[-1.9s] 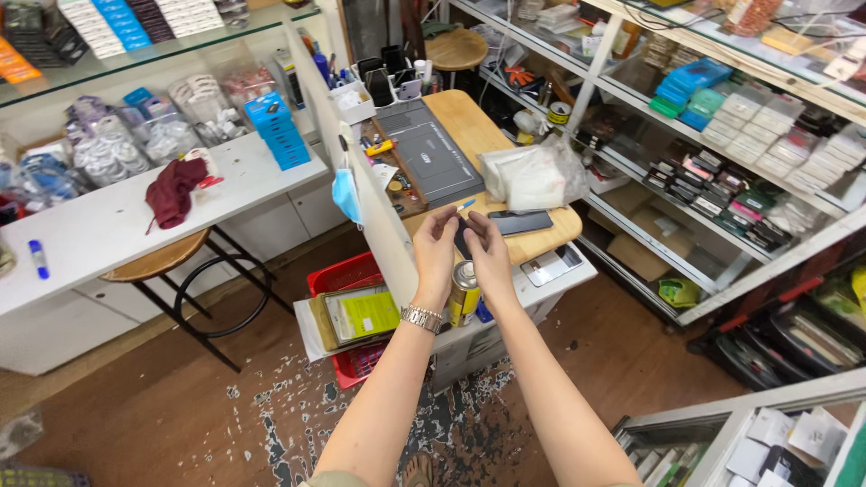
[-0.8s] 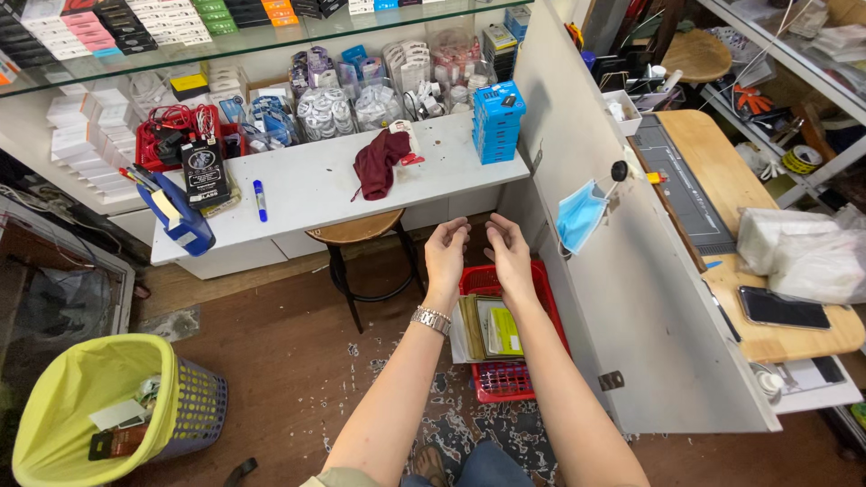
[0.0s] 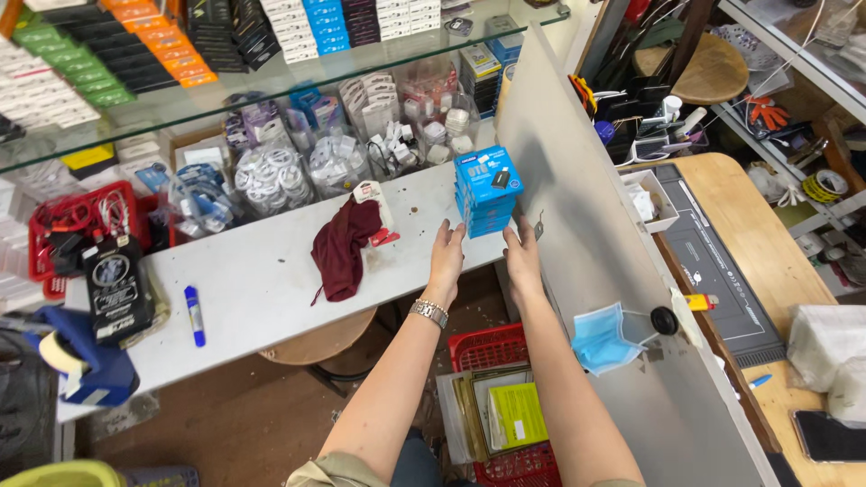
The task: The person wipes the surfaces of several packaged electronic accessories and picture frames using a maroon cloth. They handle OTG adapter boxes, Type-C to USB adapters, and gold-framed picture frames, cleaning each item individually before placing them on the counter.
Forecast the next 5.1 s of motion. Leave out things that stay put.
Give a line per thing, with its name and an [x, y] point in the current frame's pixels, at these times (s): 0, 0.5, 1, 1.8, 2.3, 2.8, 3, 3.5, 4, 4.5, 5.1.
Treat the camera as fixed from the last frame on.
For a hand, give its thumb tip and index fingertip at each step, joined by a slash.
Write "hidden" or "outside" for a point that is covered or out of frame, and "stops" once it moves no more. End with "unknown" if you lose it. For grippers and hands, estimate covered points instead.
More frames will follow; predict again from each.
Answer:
stack of blue OTG adapter boxes: [487, 180] [489, 178] [495, 164] [445, 240] [413, 269] [390, 338] [427, 371] outside outside outside outside
left hand: [461, 226]/[446, 221] [476, 174]/[477, 186] [477, 168]/[481, 177] [409, 258]/[432, 243] [333, 293]/[373, 263] [322, 329]/[369, 310] [377, 354]/[413, 338] outside outside outside outside
right hand: [507, 228]/[523, 215] [515, 181]/[520, 190] [513, 173]/[524, 182] [495, 249]/[498, 232] [499, 292]/[500, 268] [464, 379]/[480, 352] [480, 417]/[505, 389] outside outside outside outside

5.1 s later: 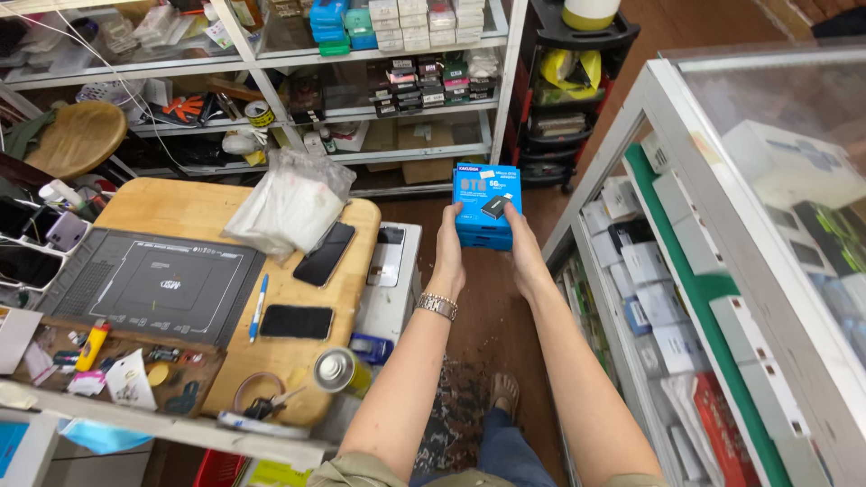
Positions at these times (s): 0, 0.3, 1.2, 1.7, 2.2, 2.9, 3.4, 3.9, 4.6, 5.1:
stack of blue OTG adapter boxes: [487, 206] [481, 154] [366, 50] [321, 39] stops
left hand: [454, 204]/[466, 203] [449, 156]/[459, 156] [356, 66]/[346, 78] [305, 49]/[295, 81] [305, 44]/[304, 76] [334, 46]/[332, 49] [379, 63]/[377, 64] [405, 97]/[402, 96] [408, 211]/[408, 207] [438, 320]/[437, 311]
right hand: [512, 207]/[502, 206] [502, 152]/[492, 157] [378, 47]/[384, 57] [328, 37]/[339, 49] [332, 47]/[329, 60] [346, 47]/[341, 49] [389, 54]/[382, 55] [414, 85]/[405, 85] [429, 198]/[419, 193] [457, 308]/[443, 298]

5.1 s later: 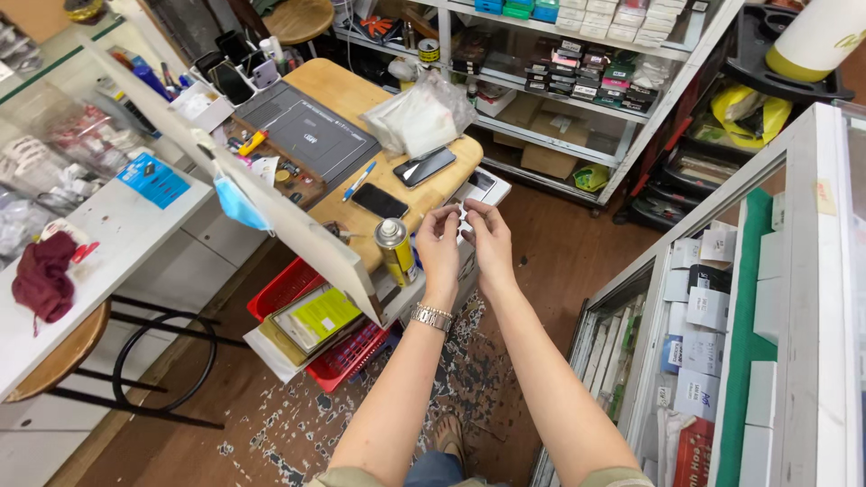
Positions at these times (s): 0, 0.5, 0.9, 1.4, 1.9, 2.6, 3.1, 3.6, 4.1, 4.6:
stack of blue OTG adapter boxes: [153, 180] [153, 180] [153, 180] [153, 180] [153, 180] [178, 189] [154, 179] [115, 168] [158, 219] [289, 288]
left hand: [454, 216]/[457, 210] [330, 310]/[334, 302] [148, 355]/[156, 343] [69, 312]/[78, 305] [89, 234]/[94, 233] [169, 196]/[180, 210] [146, 186]/[163, 197] [93, 175]/[127, 180] [144, 225]/[174, 222] [277, 285]/[298, 281]
right hand: [472, 213]/[466, 204] [357, 300]/[351, 288] [181, 333]/[178, 322] [103, 281]/[104, 273] [136, 209]/[142, 205] [190, 173]/[210, 183] [163, 171]/[185, 177] [131, 166]/[161, 167] [169, 231]/[206, 219] [310, 314]/[322, 299]

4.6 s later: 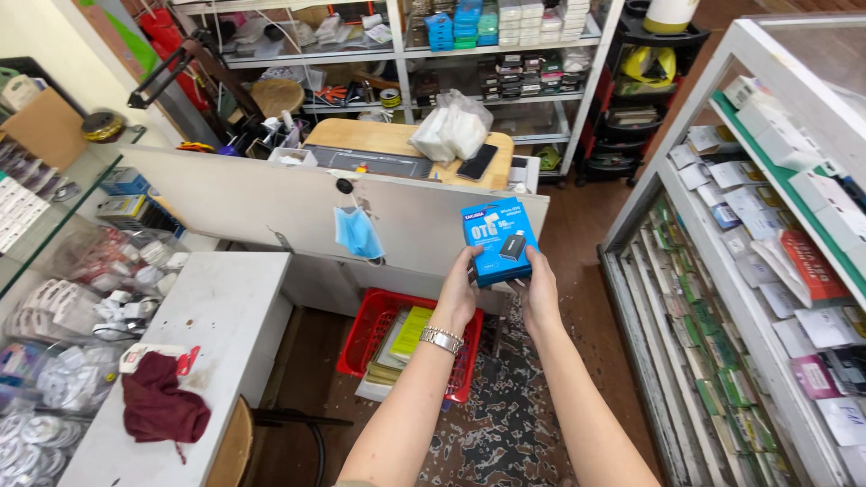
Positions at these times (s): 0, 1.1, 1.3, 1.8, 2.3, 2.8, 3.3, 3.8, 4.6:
stack of blue OTG adapter boxes: [499, 241] [638, 137] [629, 113] [579, 62] [526, 36] [467, 23] [451, 24] stops
left hand: [477, 250]/[482, 248] [626, 134]/[624, 138] [618, 106]/[613, 116] [582, 59]/[560, 78] [525, 34]/[515, 51] [467, 18]/[463, 31] [447, 19]/[446, 29] [437, 20]/[440, 24] [486, 82]/[484, 82]
right hand: [533, 250]/[520, 245] [669, 139]/[656, 144] [657, 112]/[644, 120] [604, 53]/[594, 64] [548, 22]/[537, 38] [485, 10]/[479, 28] [466, 11]/[462, 28] [464, 21]/[457, 34] [488, 96]/[485, 100]

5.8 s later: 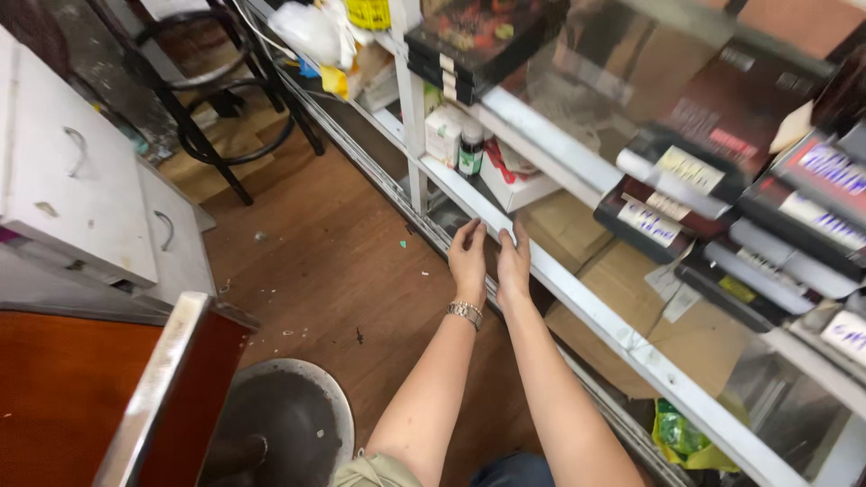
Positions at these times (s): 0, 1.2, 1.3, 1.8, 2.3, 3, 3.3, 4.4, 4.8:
bunch of white and red Type-C adapter packs: [506, 161] [506, 161] [506, 161] [501, 210] [507, 213] [475, 225] [441, 214] [469, 225] [486, 239]
plain white box: [521, 188] [512, 210] [516, 211] [508, 247] [523, 244] [536, 236] [522, 223] [579, 267] [541, 315]
left hand: [482, 226]/[481, 221] [486, 198]/[479, 176] [487, 199]/[485, 184] [476, 216]/[478, 219] [512, 224]/[480, 213] [456, 255]/[446, 244] [432, 241]/[422, 235] [459, 249]/[452, 242] [456, 253]/[447, 243]
right hand: [505, 229]/[517, 218] [516, 227]/[533, 216] [520, 229]/[536, 216] [532, 259]/[543, 248] [511, 262]/[517, 244] [484, 245]/[495, 239] [520, 256]/[536, 254] [510, 263]/[521, 257] [519, 253]/[523, 242]

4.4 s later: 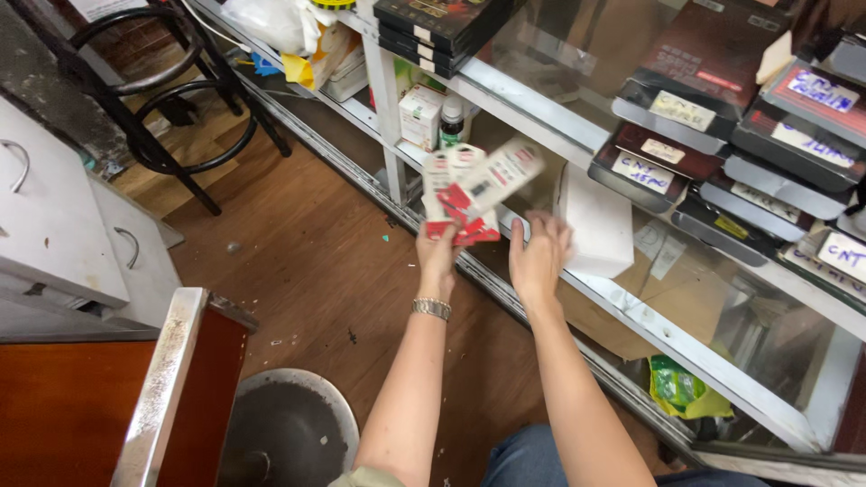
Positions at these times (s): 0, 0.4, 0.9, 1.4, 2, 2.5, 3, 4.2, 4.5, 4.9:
bunch of white and red Type-C adapter packs: [474, 189] [495, 204] [489, 205] [489, 200] [448, 246] [368, 291] hidden hidden hidden hidden
plain white box: [594, 221] [545, 271] stops
left hand: [458, 220]/[449, 215] [454, 226]/[443, 217] [441, 214]/[423, 203] [445, 222]/[451, 219] [435, 268]/[431, 270] [322, 356]/[311, 342] unknown
right hand: [514, 228]/[524, 221] [518, 219]/[521, 207] [517, 220]/[521, 207] [511, 210]/[510, 203] [460, 275]/[472, 240] [409, 338]/[435, 269] unknown

